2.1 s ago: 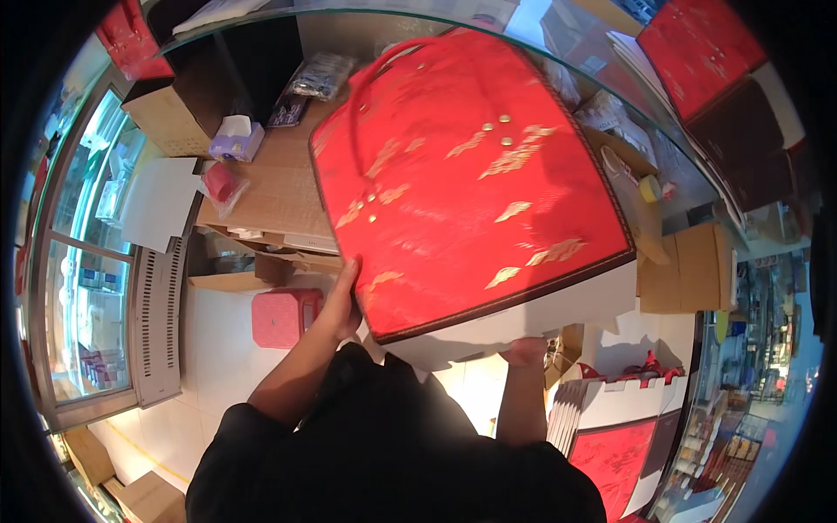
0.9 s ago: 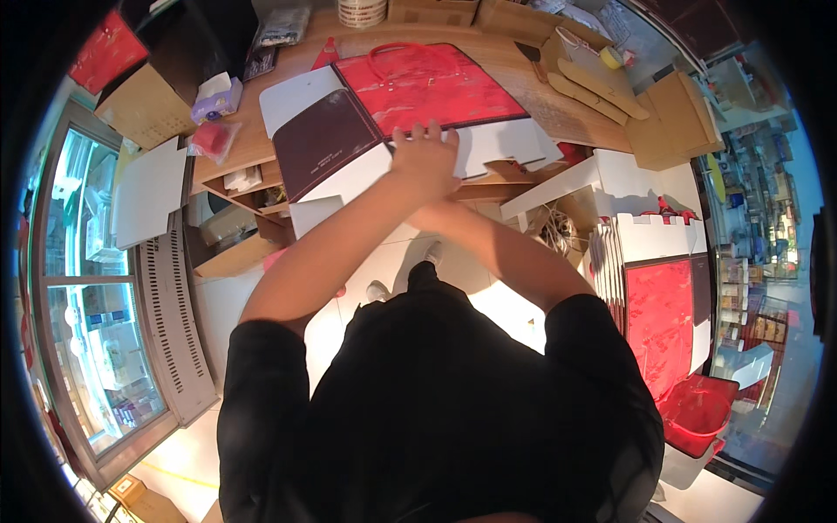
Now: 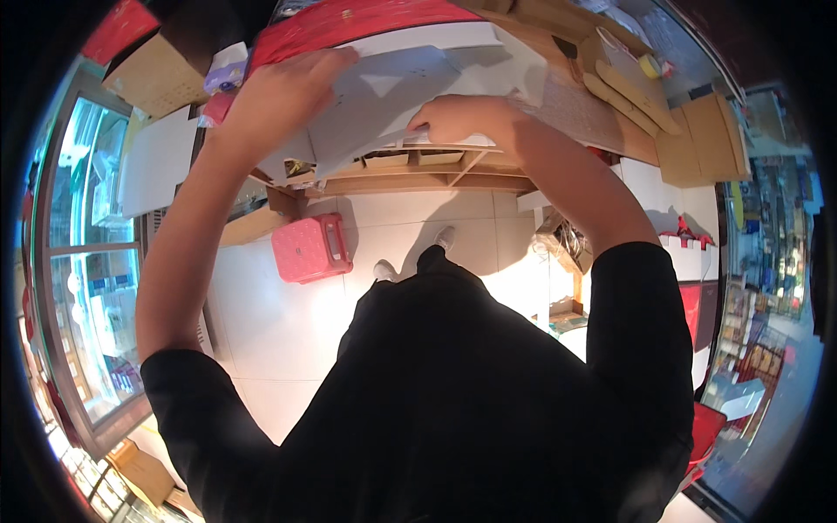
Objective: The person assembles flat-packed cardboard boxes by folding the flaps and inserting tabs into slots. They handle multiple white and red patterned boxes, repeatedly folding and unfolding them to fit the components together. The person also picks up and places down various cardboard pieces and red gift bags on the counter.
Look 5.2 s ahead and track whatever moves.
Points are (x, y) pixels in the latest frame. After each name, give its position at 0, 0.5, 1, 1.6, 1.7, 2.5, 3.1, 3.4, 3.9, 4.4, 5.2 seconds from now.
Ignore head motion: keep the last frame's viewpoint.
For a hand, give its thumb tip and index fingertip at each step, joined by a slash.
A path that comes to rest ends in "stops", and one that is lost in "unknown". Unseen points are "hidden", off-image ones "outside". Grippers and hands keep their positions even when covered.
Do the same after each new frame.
red patterned gift box with handles: (386, 72) (396, 38) (391, 34) (387, 30) (391, 28) (393, 38) (393, 32) (405, 14) outside outside outside
left hand: (319, 83)/(355, 53) (355, 80)/(374, 57) (304, 109)/(301, 113) (297, 78)/(294, 84) (295, 77)/(292, 83) (296, 72)/(286, 75) (288, 81)/(283, 80) (275, 52)/(270, 54) (265, 54)/(254, 19) (283, 42)/outside (317, 35)/outside
right hand: (442, 131)/(413, 130) (397, 104)/(390, 98) (407, 79)/(400, 84) (403, 61)/(401, 44) (443, 58)/(442, 34) (435, 33)/(439, 20) (422, 64)/(429, 42) (536, 38)/(553, 32) (533, 19)/outside (489, 12)/outside outside

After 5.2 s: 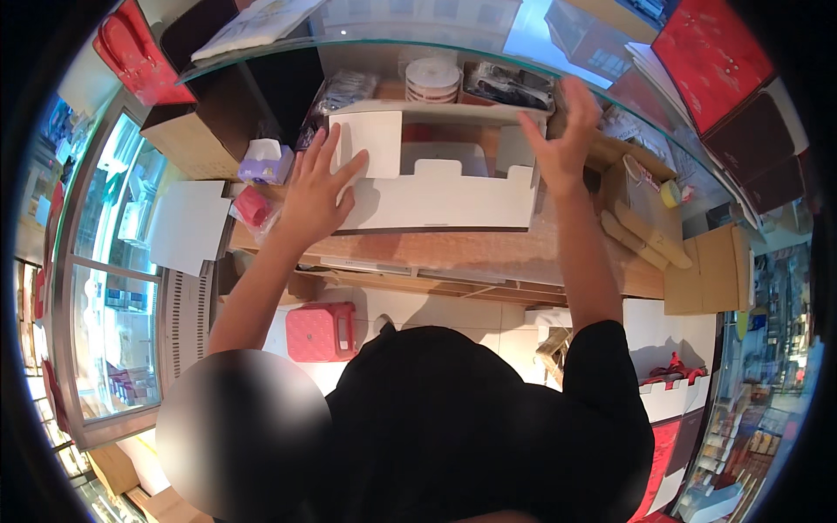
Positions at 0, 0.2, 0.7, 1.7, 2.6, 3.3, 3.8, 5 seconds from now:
left hand: (342, 188)/(366, 150) (354, 182)/(367, 152) (361, 156)/(334, 113) (372, 150)/(335, 112) (337, 153)/(353, 124) (386, 165)/(383, 110) (388, 160)/(380, 112) (369, 163)/(400, 111)
right hand: (522, 113)/(557, 86) (502, 146)/(527, 110) (511, 152)/(529, 104) (497, 166)/(547, 119) (530, 179)/(533, 143) (478, 171)/(484, 114) stops

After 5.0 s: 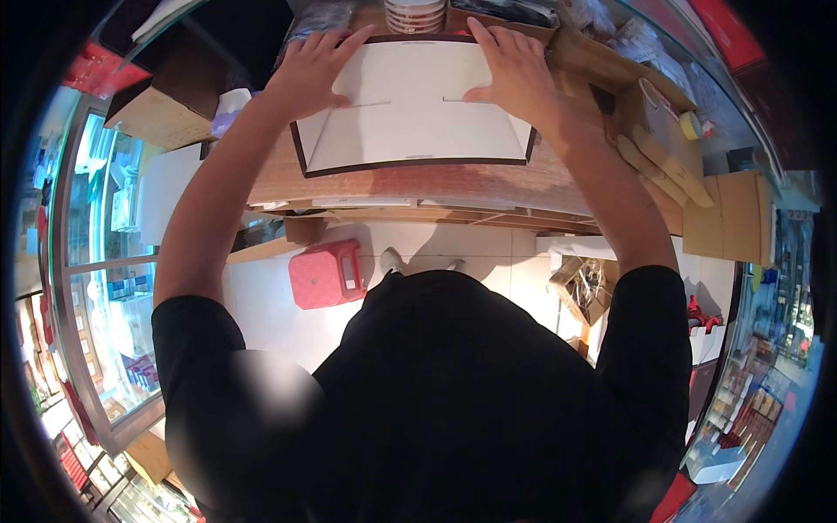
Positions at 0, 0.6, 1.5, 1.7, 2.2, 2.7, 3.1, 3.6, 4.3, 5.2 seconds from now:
red patterned gift box with handles: (413, 105) (417, 119) (423, 123) (438, 125) (463, 99) (474, 106) (475, 114) (483, 108) stops
left hand: (344, 93)/(371, 30) (299, 86)/(307, 101) (341, 225)/(307, 199) (356, 224)/(336, 202) (351, 130)/(310, 101) (349, 143)/(328, 128) (351, 161)/(333, 149) (308, 165)/(301, 156) (197, 228)/(193, 240) (218, 219)/(201, 208)
right hand: (468, 87)/(471, 23) (535, 71)/(526, 86) (542, 209)/(555, 180) (566, 206)/(574, 181) (615, 161)/(628, 137) (634, 182)/(668, 178) (632, 184)/(678, 171) (633, 220)/(638, 186) (340, 245)/(338, 229) (340, 238)/(339, 225)

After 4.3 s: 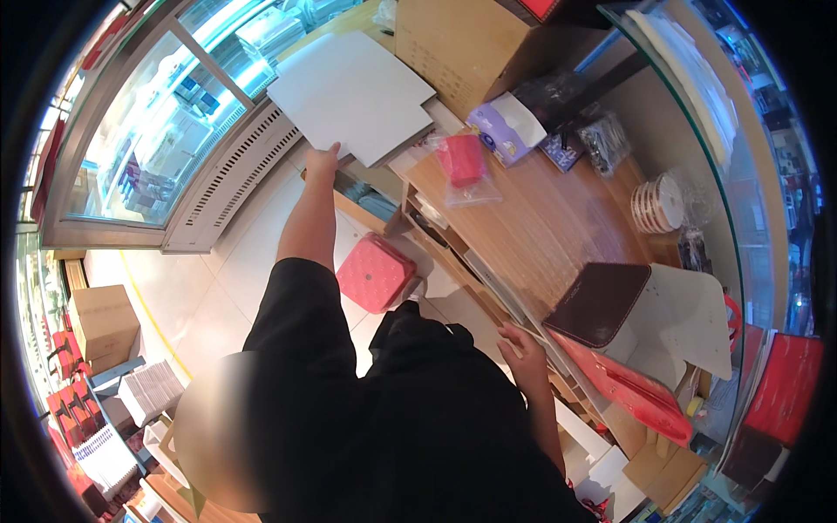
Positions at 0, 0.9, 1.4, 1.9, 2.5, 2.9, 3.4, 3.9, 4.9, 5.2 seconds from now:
white cardboard insert with brown back: (351, 95) (348, 98) (348, 99) (350, 101) (343, 102) (341, 88) (296, 93) (287, 145) (395, 137) (404, 130)
white cardboard insert sheet: hidden hidden hidden hidden hidden hidden hidden hidden (238, 133) (273, 144)
left hand: (339, 145)/(320, 148) (374, 166)/(366, 137) (362, 167)/(360, 151) (324, 154)/(320, 163) (311, 156)/(307, 168) (308, 127)/(302, 135) (260, 159)/(256, 154) (282, 279)/(278, 279) (315, 203)/(331, 193) (291, 195)/(303, 188)
right hand: (501, 344)/(505, 327) (491, 327)/(494, 312) (488, 331)/(492, 317) (489, 338)/(494, 324) (484, 347)/(490, 335) (485, 359)/(490, 348) (481, 390)/(486, 378) (516, 374)/(555, 321) (479, 243)/(478, 232) (491, 217)/(491, 204)

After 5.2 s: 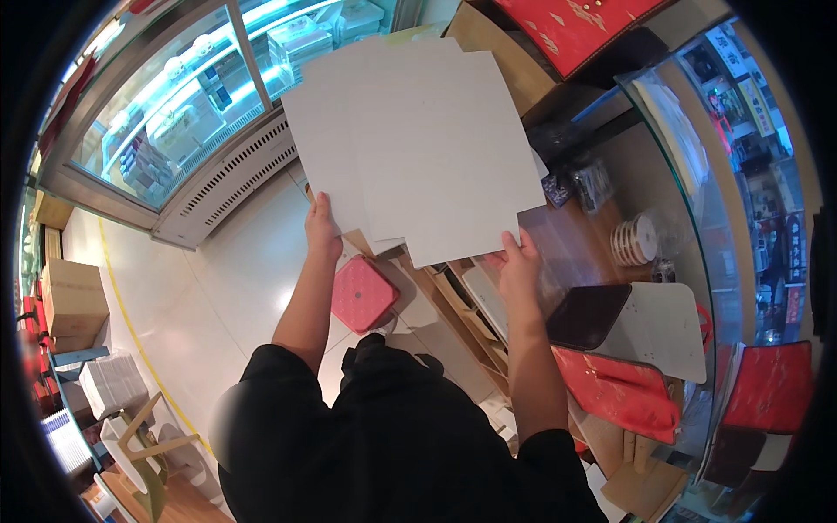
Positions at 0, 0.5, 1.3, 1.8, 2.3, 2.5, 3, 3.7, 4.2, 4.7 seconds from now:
white cardboard insert with brown back: (445, 150) (463, 189) (488, 345) (547, 314) (581, 327) (571, 368) (620, 444) (669, 412) (637, 410) (648, 385)
white cardboard insert sheet: (324, 137) (334, 91) (610, 463) stops
left hand: (320, 193)/(329, 190) (342, 144)/(329, 147) (334, 149)/(367, 130) (253, 177)/(277, 142) (371, 202)/(404, 175) (453, 274)/(469, 234) (585, 363)/(607, 283) unknown
right hand: (506, 233)/(504, 224) (544, 302)/(547, 285) (587, 414)/(596, 405) (634, 405)/(632, 366) (623, 421)/(624, 381) (588, 444)/(605, 410) (618, 506)/(656, 463) (649, 479)/(661, 462) (621, 461)/(633, 445) (620, 446)/(632, 436)

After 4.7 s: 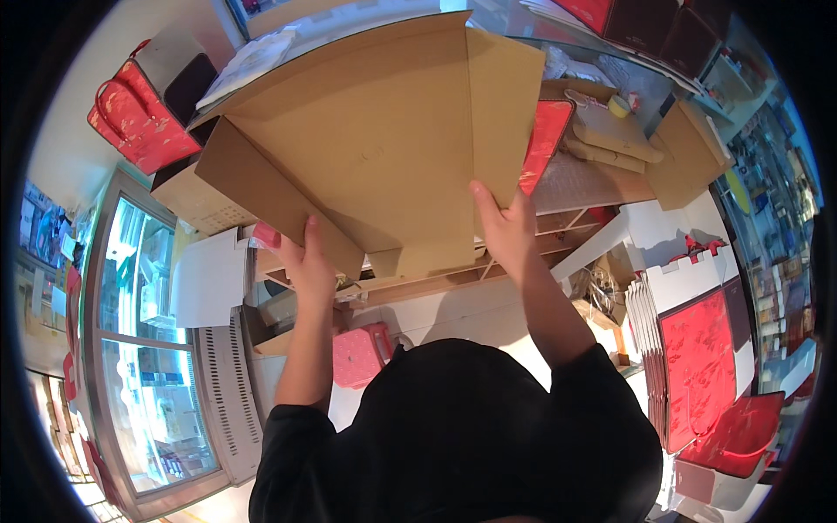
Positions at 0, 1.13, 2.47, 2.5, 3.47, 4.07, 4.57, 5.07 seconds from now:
white cardboard insert with brown back: (379, 150) (430, 191) (331, 306) (343, 299) (479, 40) (477, 80) (475, 93) (465, 111)
left hand: (315, 219)/(306, 204) (273, 190)/(283, 148) (220, 430)/(177, 369) (226, 412)/(177, 361) (340, 54)/(279, 28) (357, 101)/(314, 74) (340, 108)/(296, 86) (359, 124)/(332, 102)
right hand: (474, 190)/(479, 169) (494, 292)/(497, 219) (507, 194)/(508, 100) (535, 196)/(537, 102) (600, 42)/outside (543, 80)/(533, 44) (526, 75)/(516, 41) (524, 101)/(510, 77)

